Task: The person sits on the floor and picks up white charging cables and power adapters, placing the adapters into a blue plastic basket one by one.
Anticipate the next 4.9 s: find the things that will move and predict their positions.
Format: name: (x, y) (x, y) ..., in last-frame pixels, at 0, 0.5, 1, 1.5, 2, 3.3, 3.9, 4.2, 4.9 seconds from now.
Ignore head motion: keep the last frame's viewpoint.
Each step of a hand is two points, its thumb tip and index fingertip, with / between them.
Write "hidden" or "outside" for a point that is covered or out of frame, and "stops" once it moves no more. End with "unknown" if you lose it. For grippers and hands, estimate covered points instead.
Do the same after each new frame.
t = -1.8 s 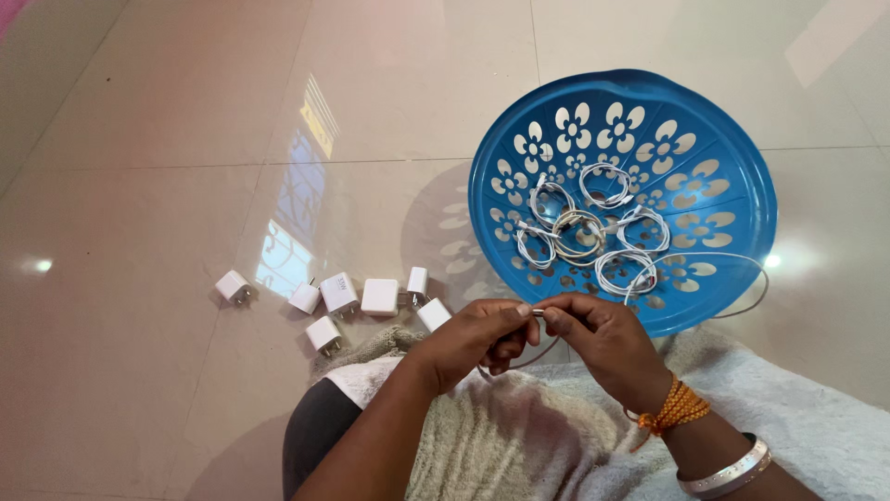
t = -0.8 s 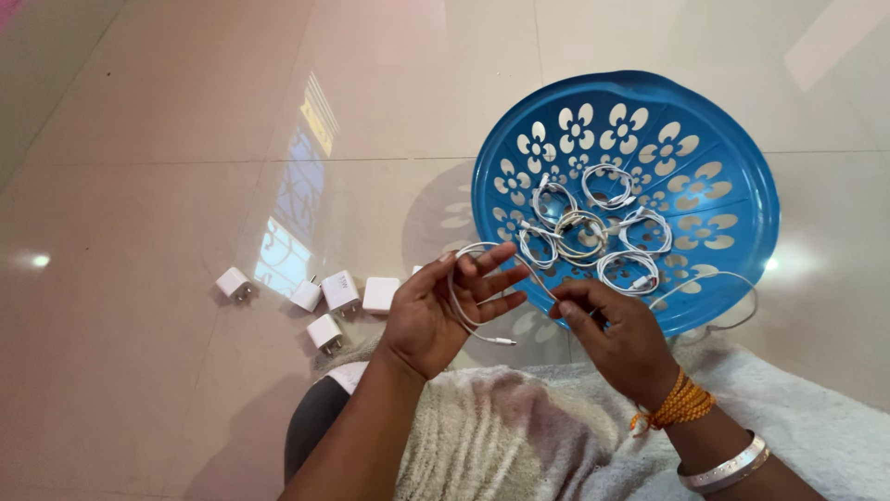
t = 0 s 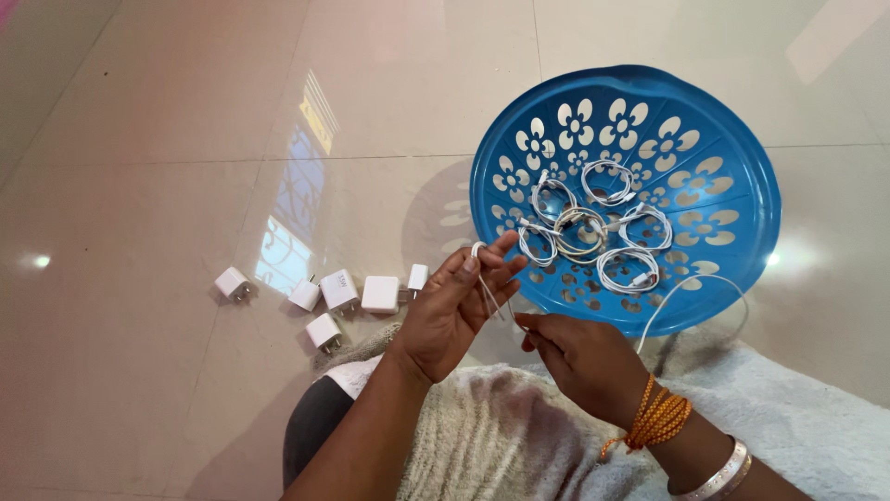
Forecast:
white charging cable: (495, 289) (505, 300) (535, 319) (529, 330) (554, 290) (535, 321) (536, 330) (515, 308) (485, 286)
left hand: (470, 257)/(493, 264) (514, 282)/(529, 286) (531, 309)/(539, 333) (509, 291)/(520, 316) (505, 287)/(533, 273) (505, 283)/(512, 312) (521, 297)/(542, 326) (479, 270)/(497, 297) (469, 257)/(489, 272)
right hand: (533, 339)/(518, 319) (527, 362)/(512, 344) (535, 340)/(545, 328) (567, 308)/(541, 305) (604, 279)/(592, 281) (560, 298)/(539, 296) (563, 299)/(533, 290) (567, 293)/(542, 280) (533, 340)/(525, 321)

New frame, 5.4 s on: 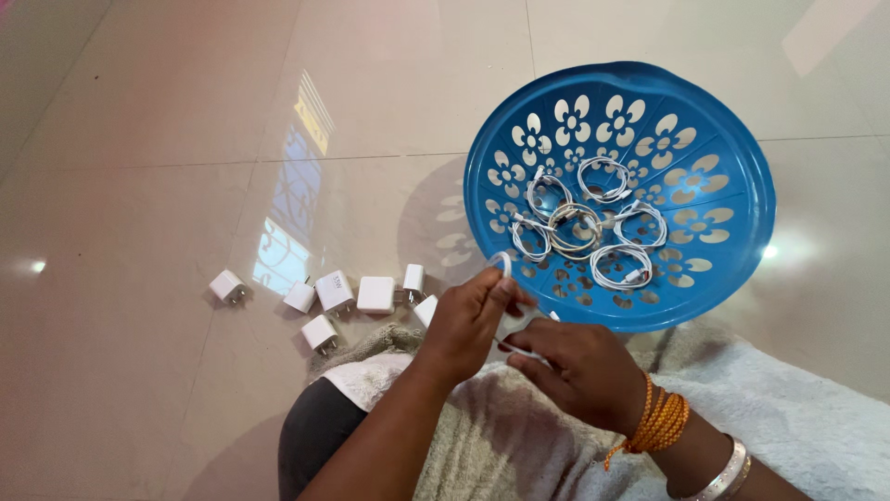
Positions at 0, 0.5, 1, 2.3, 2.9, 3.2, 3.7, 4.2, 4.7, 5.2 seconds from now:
white charging cable: (505, 295) (527, 333) (535, 324) (500, 288) (480, 275) (490, 279) (520, 309) (535, 324) (532, 322) (511, 301)
left hand: (509, 283)/(520, 301) (524, 304)/(521, 337) (522, 294)/(532, 315) (469, 254)/(484, 279) (451, 248)/(465, 268) (463, 253)/(483, 270) (500, 274)/(510, 302) (513, 286)/(519, 315) (513, 287)/(519, 314) (485, 267)/(493, 292)
right hand: (510, 361)/(511, 348) (547, 305)/(530, 302) (557, 299)/(538, 290) (523, 338)/(519, 309) (542, 325)/(535, 307) (528, 353)/(514, 324) (523, 342)/(531, 324) (531, 325)/(547, 293) (540, 316)/(536, 298) (528, 339)/(522, 299)

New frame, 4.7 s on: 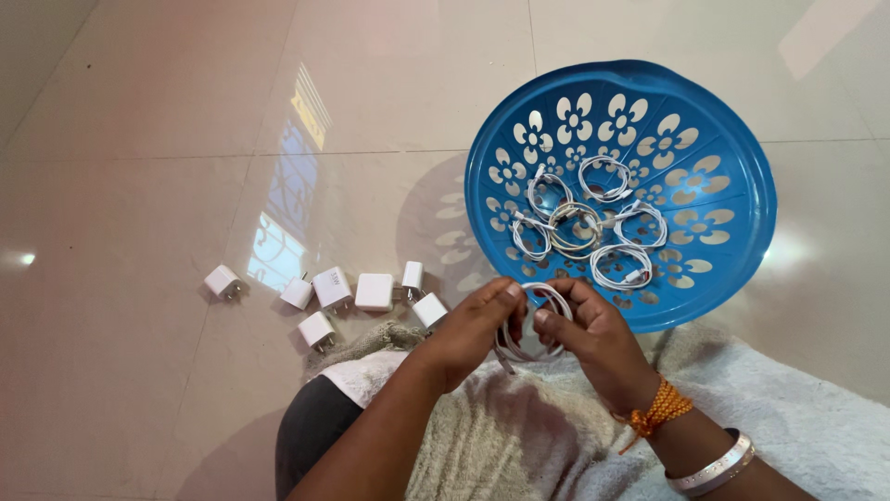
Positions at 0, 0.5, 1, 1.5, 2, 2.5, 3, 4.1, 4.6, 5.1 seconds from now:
white charging cable: (533, 321) (512, 300) (515, 294) (499, 285) (501, 285) (501, 285) (515, 307) (538, 294) (537, 298) (522, 296)
left hand: (514, 286)/(520, 313) (486, 266)/(494, 292) (484, 264)/(492, 279) (471, 261)/(483, 281) (477, 263)/(488, 287) (463, 255)/(473, 279) (492, 266)/(494, 293) (516, 284)/(518, 290) (510, 287)/(504, 288) (496, 290)/(506, 274)
right hand: (541, 315)/(537, 297) (529, 338)/(523, 298) (510, 352)/(504, 317) (519, 344)/(518, 334) (536, 337)/(540, 334) (529, 340)/(517, 329) (559, 297)/(515, 314) (570, 282)/(552, 285) (561, 287)/(541, 285) (554, 295)/(531, 287)

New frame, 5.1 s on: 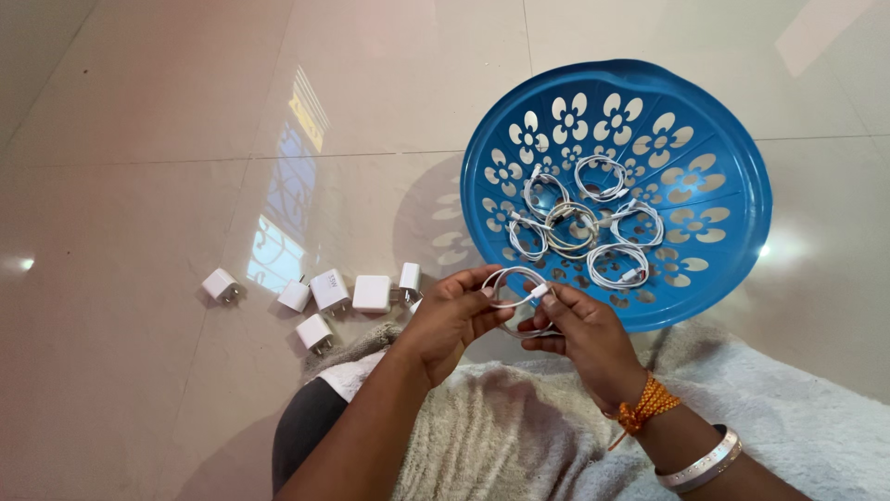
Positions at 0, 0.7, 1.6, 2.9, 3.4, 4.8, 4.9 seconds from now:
white charging cable: (519, 298) (526, 305) (559, 288) (543, 282) (541, 295) (529, 299) (528, 295)
left hand: (492, 292)/(502, 275) (515, 304)/(510, 287) (514, 286)/(526, 297) (530, 338)/(534, 288) (532, 345)/(534, 310) (528, 320)/(528, 302) (528, 316)/(528, 297)
right hand: (550, 297)/(527, 289) (560, 291)/(530, 288) (584, 274)/(566, 262) (569, 281)/(553, 271) (556, 287)/(540, 281) (565, 289)/(550, 281) (571, 282)/(548, 274)

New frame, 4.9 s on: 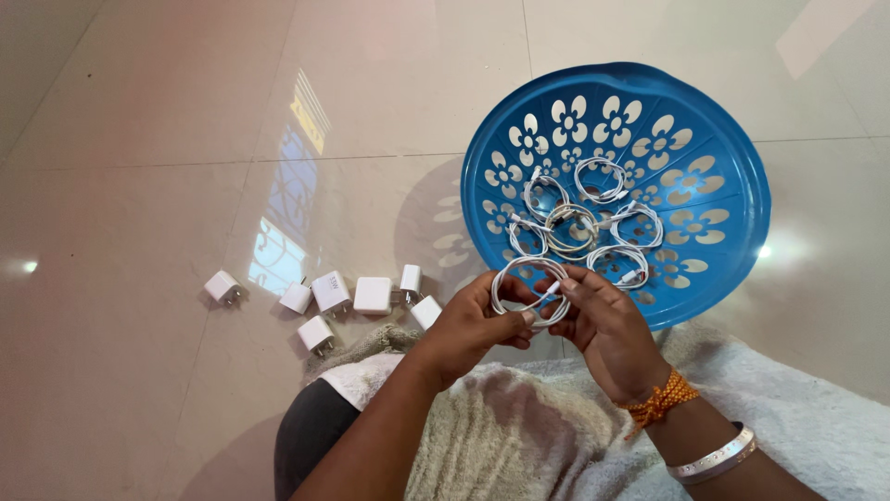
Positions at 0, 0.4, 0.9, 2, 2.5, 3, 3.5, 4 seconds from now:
white charging cable: (530, 292) (531, 314) (528, 303) (529, 288) (542, 279) (608, 217) (629, 195) (635, 194)
left hand: (530, 313)/(529, 295) (516, 289)/(533, 304) (504, 281)/(516, 295) (511, 292)/(519, 286) (527, 290)/(519, 261) (591, 232)/(586, 205) (618, 214)/(611, 181) (624, 209)/(617, 175)
right hand: (573, 280)/(550, 272) (561, 288)/(543, 283) (576, 274)/(574, 271) (554, 293)/(544, 279) (570, 288)/(563, 272) (629, 215)/(626, 206) (654, 200)/(656, 187) (670, 191)/(665, 180)

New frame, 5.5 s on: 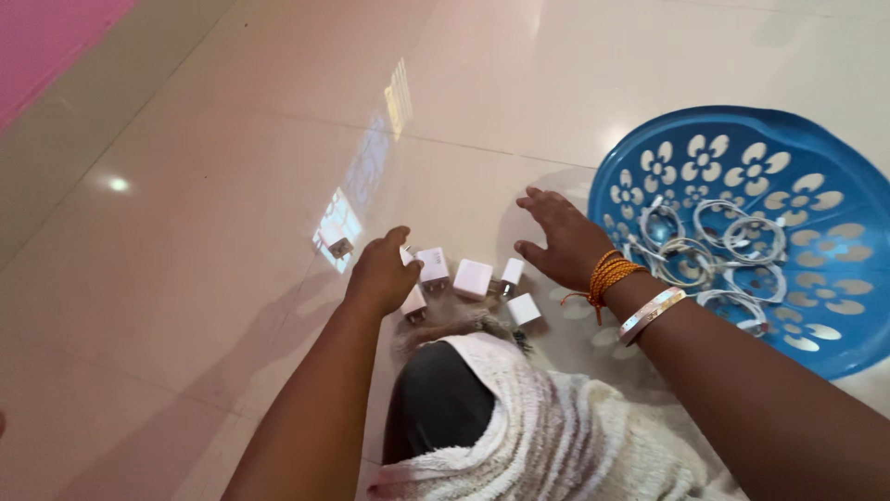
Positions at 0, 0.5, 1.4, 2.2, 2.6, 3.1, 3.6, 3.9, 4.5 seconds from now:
white power adapter: (413, 302) (403, 286) (448, 258) (560, 245) (674, 234) (779, 234) (798, 257) (784, 264) (783, 269)
left hand: (418, 264)/(404, 229) (413, 314)/(403, 272) (450, 279)/(448, 245) (543, 263)/(533, 214) (630, 255)/(627, 216) (718, 258)/(716, 221) (733, 289)/(750, 242) (725, 294)/(739, 259) (725, 295)/(735, 265)
right hand: (520, 247)/(520, 202) (459, 268)/(454, 229) (463, 272)/(460, 242) (552, 266)/(561, 231) (647, 253)/(662, 222) (741, 249)/(760, 222) (768, 275)/(786, 251) (758, 284)/(770, 264) (757, 283)/(773, 260)

